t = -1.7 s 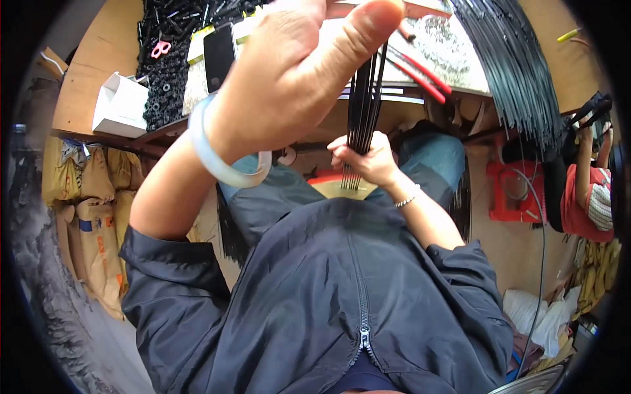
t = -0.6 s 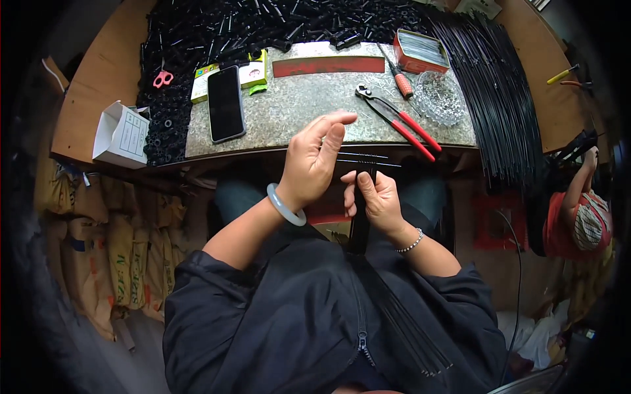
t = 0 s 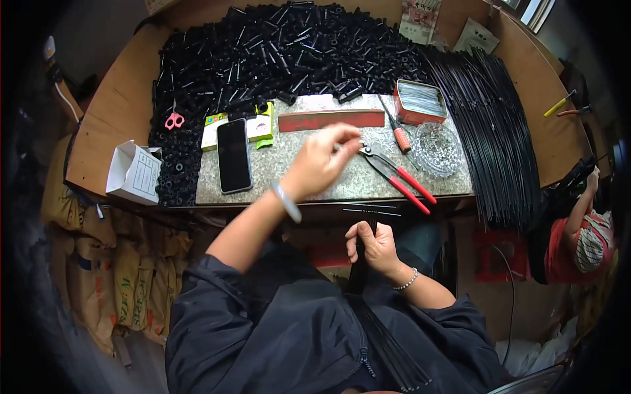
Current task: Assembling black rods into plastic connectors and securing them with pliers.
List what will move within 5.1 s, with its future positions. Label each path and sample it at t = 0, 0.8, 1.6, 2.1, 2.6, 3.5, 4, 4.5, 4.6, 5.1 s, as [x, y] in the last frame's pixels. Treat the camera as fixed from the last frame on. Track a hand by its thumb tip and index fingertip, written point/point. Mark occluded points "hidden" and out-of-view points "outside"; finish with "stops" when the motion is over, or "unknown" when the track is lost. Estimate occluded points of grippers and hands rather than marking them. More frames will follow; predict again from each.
bundle of thin black rods: [357, 281] [372, 269] [365, 285] [349, 299] [352, 295] stops
large black plastic sleeve connector: hidden hidden [310, 114] [303, 209] [320, 209] [319, 217] [309, 229] [314, 227] [314, 227] [317, 222]
small black plastic connector: hidden hidden [336, 125] [322, 214] [342, 216] [353, 219] [351, 220] stops
left hand: [357, 143]/[357, 136] [347, 42]/[345, 52] [333, 126]/[335, 120] [320, 216]/[330, 213] [340, 216]/[352, 198] [349, 223]/[357, 220] [336, 233]/[351, 215] [343, 238]/[349, 220] [340, 238]/[348, 219] [341, 235]/[343, 226]
right hand: [361, 223]/[346, 237] [369, 215]/[357, 228] [372, 229]/[356, 230] [356, 247]/[348, 242] [360, 247]/[348, 245] [356, 246]/[343, 244] [354, 247]/[343, 238] [359, 247]/[340, 245] stops

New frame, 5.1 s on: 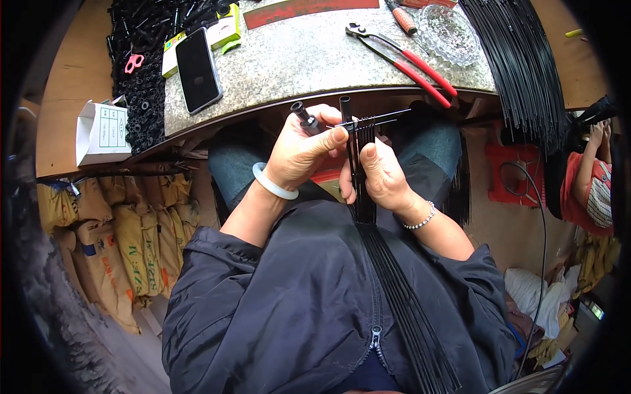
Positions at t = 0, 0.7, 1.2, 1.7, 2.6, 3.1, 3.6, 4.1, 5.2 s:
large black plastic sleeve connector: [306, 118] [305, 112] [287, 116] [302, 153] [353, 82] [350, 83] [350, 80] [348, 87] [370, 92]
small black plastic connector: [346, 111] [350, 110] [361, 108] [356, 107] hidden hidden hidden hidden hidden
left hand: [341, 131]/[343, 120] [342, 128]/[346, 117] [328, 108]/[328, 100] [340, 132]/[329, 119] [347, 71]/[368, 68] [346, 76]/[363, 68] [347, 89]/[366, 91] [348, 97]/[361, 100] [360, 133]/[371, 102]
right hand: [370, 141]/[338, 151] [378, 133]/[340, 162] [378, 129]/[356, 174] [375, 129]/[353, 172] [374, 130]/[352, 174] [372, 131]/[351, 173] [374, 129]/[352, 171] [375, 131]/[353, 173] [387, 131]/[362, 172]

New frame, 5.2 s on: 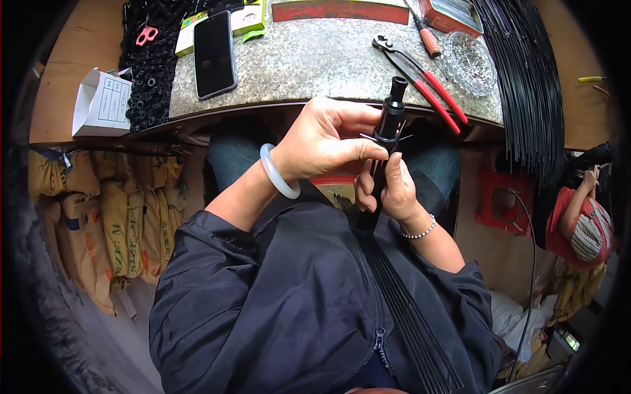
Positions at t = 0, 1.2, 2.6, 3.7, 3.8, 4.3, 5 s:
bundle of thin black rods: [368, 219] [362, 113] [336, 129] [329, 126] [329, 127] [335, 126] [341, 126]
large black plastic sleeve connector: [392, 112] [393, 68] [354, 62] [330, 64] [330, 63] [331, 65] [341, 79]
left hand: [376, 151]/[390, 122] [394, 115]/[378, 77] [359, 102]/[347, 74] [340, 105]/[333, 71] [340, 106]/[336, 75] [333, 113]/[336, 72] [334, 121]/[352, 85]
right hand: [402, 153]/[369, 187] [380, 123]/[349, 135] [362, 114]/[362, 106] [350, 121]/[345, 111] [350, 120]/[343, 113] [348, 118]/[352, 115] [365, 121]/[354, 122]

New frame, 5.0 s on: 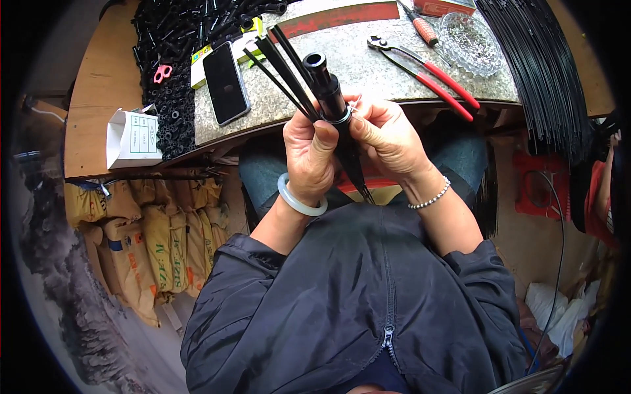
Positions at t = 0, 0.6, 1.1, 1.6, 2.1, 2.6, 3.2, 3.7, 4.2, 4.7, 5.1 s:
bundle of thin black rods: [335, 133] [308, 124] [300, 129] [284, 130] [266, 119] [282, 111] [283, 139] [286, 138] [289, 140] [295, 141] [292, 132]
large black plastic sleeve connector: [326, 89] [286, 80] [298, 90] [268, 102] [247, 84] [267, 68] [267, 103] [278, 101] [284, 101] [292, 105] [290, 86]
red-handled pliers: [422, 72] [422, 72] [422, 72] [422, 72] [417, 62] [389, 124] [370, 186] [374, 153] [382, 181] [377, 161] [395, 135]
left hand: [322, 130]/[340, 91] [351, 108]/[359, 86] [344, 97]/[347, 72] [326, 100]/[332, 74] [300, 89]/[304, 67] [307, 84]/[308, 64] [320, 109]/[324, 84] [324, 110]/[329, 87] [330, 114]/[331, 88] [334, 113]/[341, 94] [328, 108]/[330, 79]
right hand: [358, 123]/[351, 126] [319, 177]/[328, 141] [333, 138]/[342, 126] [372, 117]/[375, 127] [434, 101]/[441, 95] [423, 158]/[420, 125] [413, 282]/[394, 225] [408, 202]/[394, 156] [417, 251]/[390, 207] [410, 194]/[402, 177] [426, 165]/[442, 143]

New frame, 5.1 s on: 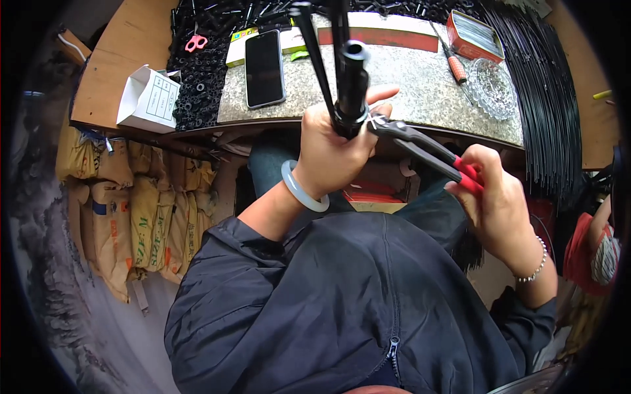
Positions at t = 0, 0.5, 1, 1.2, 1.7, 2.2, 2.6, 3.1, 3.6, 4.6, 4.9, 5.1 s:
bundle of thin black rods: [342, 128] [355, 132] [331, 117] [337, 117] [336, 134] [340, 134] [342, 132] [335, 123] [334, 124] [394, 146] [380, 145] [375, 146]
large black plastic sleeve connector: [352, 87] [369, 98] [337, 78] [346, 77] [348, 102] [349, 99] [351, 99] [338, 97] [339, 104] [410, 127] [394, 120] [390, 118]
red-handled pliers: [429, 153] [434, 82] [435, 134] [430, 136] [414, 172] [414, 196] [406, 162] [441, 132] [481, 81] [501, 171] [411, 202] [425, 217]
left hand: [381, 115]/[388, 91] [398, 120]/[405, 110] [369, 98]/[377, 88] [376, 98]/[383, 86] [384, 116]/[394, 105] [388, 118]/[397, 106] [386, 116]/[395, 104] [379, 111]/[388, 98] [383, 117]/[391, 102] [434, 142]/[441, 129] [418, 142]/[428, 129] [416, 140]/[426, 122]
right hand: [450, 182]/[465, 167] [383, 157]/[399, 114] [458, 164]/[464, 151] [459, 166]/[475, 158] [428, 220]/[435, 174] [427, 249]/[406, 203] [425, 205]/[413, 158] [440, 154]/[446, 159] [496, 99]/[503, 97] [450, 130]/[451, 128] [428, 137]/[440, 126] [424, 141]/[439, 128]

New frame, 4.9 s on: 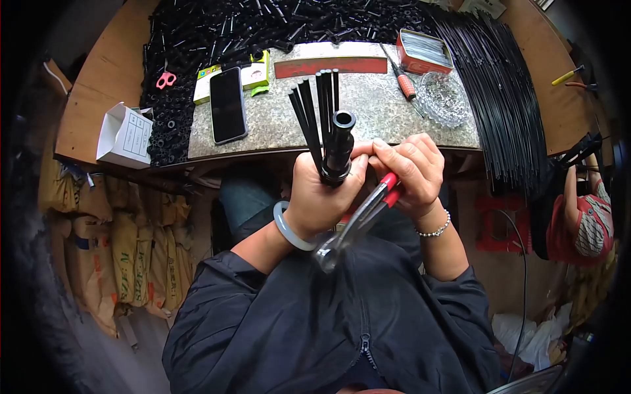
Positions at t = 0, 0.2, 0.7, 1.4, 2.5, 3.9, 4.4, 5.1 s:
bundle of thin black rods: [328, 169] [324, 171] [318, 168] [295, 154] [285, 149] [321, 210] [422, 170] [391, 185]
large black plastic sleeve connector: [339, 145] [335, 144] [326, 140] [292, 122] [283, 118] [211, 201] [388, 198] hidden
red-handled pliers: [361, 217] [375, 228] [352, 253] [353, 91] [367, 178] [375, 119] stops
left hand: [363, 162]/[371, 149] [360, 160]/[369, 142] [366, 167]/[365, 133] [337, 138]/[344, 120] [326, 126]/[335, 111] [181, 181]/[208, 176] [382, 197]/[394, 178] [409, 170]/[417, 149]
right hand: [371, 156]/[379, 144] [365, 161]/[376, 147] [335, 181]/[344, 160] [354, 153]/[356, 118] [377, 206]/[363, 193] [344, 271]/[341, 207] [363, 188]/[373, 201] [460, 157]/[421, 127]

